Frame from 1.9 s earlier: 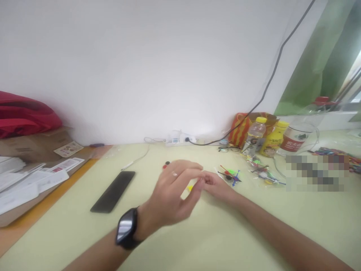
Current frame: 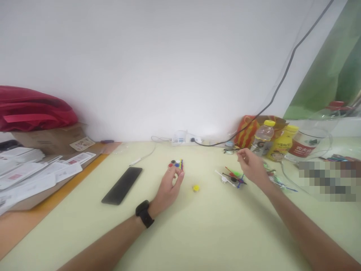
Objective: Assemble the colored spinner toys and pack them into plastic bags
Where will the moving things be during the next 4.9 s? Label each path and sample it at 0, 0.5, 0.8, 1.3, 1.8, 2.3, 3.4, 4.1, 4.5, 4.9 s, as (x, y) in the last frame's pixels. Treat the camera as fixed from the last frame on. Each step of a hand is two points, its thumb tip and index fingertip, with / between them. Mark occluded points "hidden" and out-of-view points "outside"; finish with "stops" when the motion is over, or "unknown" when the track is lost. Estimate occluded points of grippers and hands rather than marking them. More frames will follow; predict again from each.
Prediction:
yellow spinner toy: (196, 188) (196, 188) (196, 188) (196, 188) (196, 188) (196, 188) (196, 188) (196, 188) (192, 196) (191, 196)
green spinner toy: (237, 175) (237, 175) (237, 175) (235, 173) (225, 172) (222, 173) hidden hidden (199, 186) (200, 187)
blue spinner toy: (241, 181) (241, 181) (241, 181) (240, 180) hidden hidden hidden hidden hidden (218, 186)
black spinner toy: (234, 179) (234, 179) (234, 179) (234, 179) (230, 178) (227, 177) hidden hidden (211, 190) (211, 190)
white spinner toy: (224, 179) (224, 179) (224, 179) (224, 179) (218, 178) (216, 176) (205, 176) (199, 178) (192, 188) (194, 190)
red spinner toy: (232, 175) (232, 175) (232, 175) (232, 175) hidden hidden hidden hidden (206, 188) (204, 189)
left hand: (182, 173)/(182, 178) (182, 173)/(184, 178) (183, 173)/(185, 179) (183, 174)/(185, 179) (184, 174)/(186, 180) (184, 175)/(186, 181) (187, 178)/(189, 179) (193, 186)/(192, 171) (199, 201)/(200, 184) (199, 202)/(201, 185)
right hand: (236, 155)/(238, 158) (235, 161)/(236, 156) (233, 166)/(234, 159) (234, 166)/(236, 167) (222, 175)/(223, 171) (217, 176)/(218, 176) (211, 178)/(205, 175) (207, 178)/(199, 176) (203, 192)/(195, 187) (215, 196)/(210, 187)

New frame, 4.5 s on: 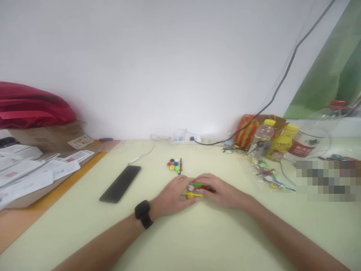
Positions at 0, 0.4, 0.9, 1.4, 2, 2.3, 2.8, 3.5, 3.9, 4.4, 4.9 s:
yellow spinner toy: (191, 195) (189, 195) (188, 199) (186, 204) stops
green spinner toy: (197, 185) (198, 186) (197, 193) stops
blue spinner toy: hidden (217, 185) (212, 193) stops
black spinner toy: (210, 190) (210, 189) (208, 199) stops
white spinner toy: (191, 187) (193, 189) (192, 197) stops
red spinner toy: (205, 187) (203, 188) (202, 196) stops
clear plastic bag: hidden hidden hidden hidden (212, 151) (204, 161) (197, 159) (198, 160) (197, 161) (191, 136) (194, 138)
left hand: (198, 200)/(199, 183) (197, 201)/(200, 184) (200, 203)/(201, 182) (193, 156)/(193, 151) (200, 154)/(198, 139) (210, 158)/(208, 158) (196, 144)/(195, 141) (189, 142)/(186, 145) (184, 143)/(181, 146) (170, 123)/(169, 127) (178, 137)/(178, 133)
right hand: (202, 191)/(194, 186) (214, 195)/(209, 186) (215, 169)/(213, 166) (221, 136)/(221, 135) (212, 139)/(207, 137) (205, 148)/(196, 145) (208, 142)/(209, 145) (208, 143)/(213, 147) (209, 138)/(215, 143) (212, 147)/(215, 149) (216, 145)/(214, 148)

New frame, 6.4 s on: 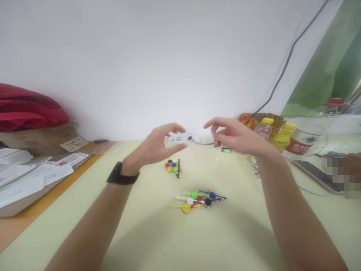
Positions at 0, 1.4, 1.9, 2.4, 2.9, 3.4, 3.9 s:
green spinner toy: (195, 196) (195, 196) (195, 196) (195, 196) (195, 196) (199, 196) (202, 154)
clear plastic bag: (200, 149) (199, 149) (195, 152) (188, 155) (169, 163) stops
left hand: (187, 146)/(187, 135) (199, 170)/(200, 140) (199, 170)/(205, 138) (193, 170)/(200, 140) (177, 166)/(183, 145) (183, 169)/(180, 154) (185, 152)/(179, 153)
right hand: (217, 138)/(206, 131) (209, 144)/(205, 147) (198, 141)/(192, 157) (195, 153)/(190, 158) (195, 194)/(194, 192) (194, 200)/(195, 196) (203, 153)/(204, 154)

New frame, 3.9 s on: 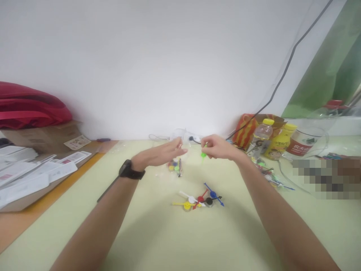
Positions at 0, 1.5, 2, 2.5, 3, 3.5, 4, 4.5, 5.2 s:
green spinner toy: (203, 154) (206, 143) (198, 155) (191, 169) (182, 173) (180, 175) (179, 175) (184, 177) (182, 178)
blue spinner toy: (213, 195) (213, 195) (213, 195) (213, 195) (213, 195) (214, 181) (209, 142) (192, 157) (186, 173)
clear plastic bag: (172, 163) (182, 163) (184, 164) (185, 165) (181, 166) (180, 167) (180, 168) (183, 168) (183, 169)
left hand: (186, 152)/(180, 153) (192, 159)/(190, 160) (191, 159)/(190, 160) (190, 158)/(189, 159) (186, 157)/(184, 159) (185, 158)/(183, 160) (184, 159)/(183, 160) stops
right hand: (204, 153)/(205, 154) (211, 141)/(208, 140) (206, 149)/(201, 150) (203, 155)/(203, 157) (208, 178)/(211, 176) (213, 171)/(208, 173) (220, 133)/(220, 133) (201, 152)/(196, 153) (201, 149)/(207, 151)

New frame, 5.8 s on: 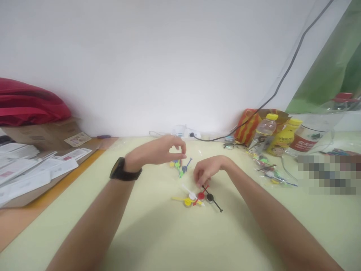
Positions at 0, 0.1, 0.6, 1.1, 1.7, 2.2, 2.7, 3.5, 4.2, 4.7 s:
yellow spinner toy: (187, 202) (187, 202) (187, 202) (187, 202) (187, 202) (187, 202) (187, 202) (188, 201) (194, 185) (192, 150)
green spinner toy: (182, 174) (181, 173) (180, 174) (185, 174) (190, 164) (200, 160) (199, 158) (178, 173) (184, 181) (186, 181)
blue spinner toy: (184, 169) (185, 167) (183, 170) (188, 169) (191, 159) (195, 155) (193, 152) (170, 166) (179, 175) (181, 177)
black spinner toy: (210, 197) (210, 197) (210, 142) (187, 159) (187, 157) (195, 159) (193, 156) (171, 170) (181, 179) (182, 182)
white spinner toy: (192, 196) (192, 196) (192, 196) (192, 196) (192, 196) (192, 196) (192, 196) (192, 195) (203, 181) hidden
red spinner toy: (201, 196) (201, 196) (201, 196) (201, 196) (201, 196) (201, 196) (201, 196) (201, 197) (213, 177) hidden
clear plastic bag: (183, 165) (183, 164) (182, 165) (185, 164) (190, 154) (194, 147) (194, 144) (172, 165) (179, 172) (180, 173)
left hand: (184, 155)/(183, 158) (184, 155)/(184, 157) (185, 156)/(184, 158) (189, 156)/(187, 158) (189, 146)/(186, 147) (187, 137)/(185, 132) (181, 125)/(173, 108) (178, 170)/(175, 163) (186, 182)/(185, 171) (187, 183)/(184, 173)
right hand: (201, 190)/(201, 188) (203, 191)/(201, 188) (219, 135)/(218, 132) (198, 145)/(191, 147) (198, 149)/(197, 151) (207, 142)/(201, 145) (206, 141)/(202, 142) (194, 206)/(189, 199) (207, 178)/(206, 184) (213, 147)/(219, 155)

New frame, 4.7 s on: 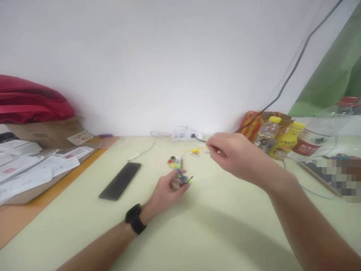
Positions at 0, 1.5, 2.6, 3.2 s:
yellow spinner toy: (196, 151) (184, 166) (188, 166) (187, 173)
green spinner toy: (188, 182) (192, 189) (188, 182) hidden
left hand: (189, 185)/(186, 174) (193, 194)/(193, 182) (188, 186)/(186, 184) (179, 186)/(179, 184)
right hand: (216, 149)/(223, 157) (202, 154)/(202, 163) (203, 156)/(207, 163) (200, 166)/(203, 169)

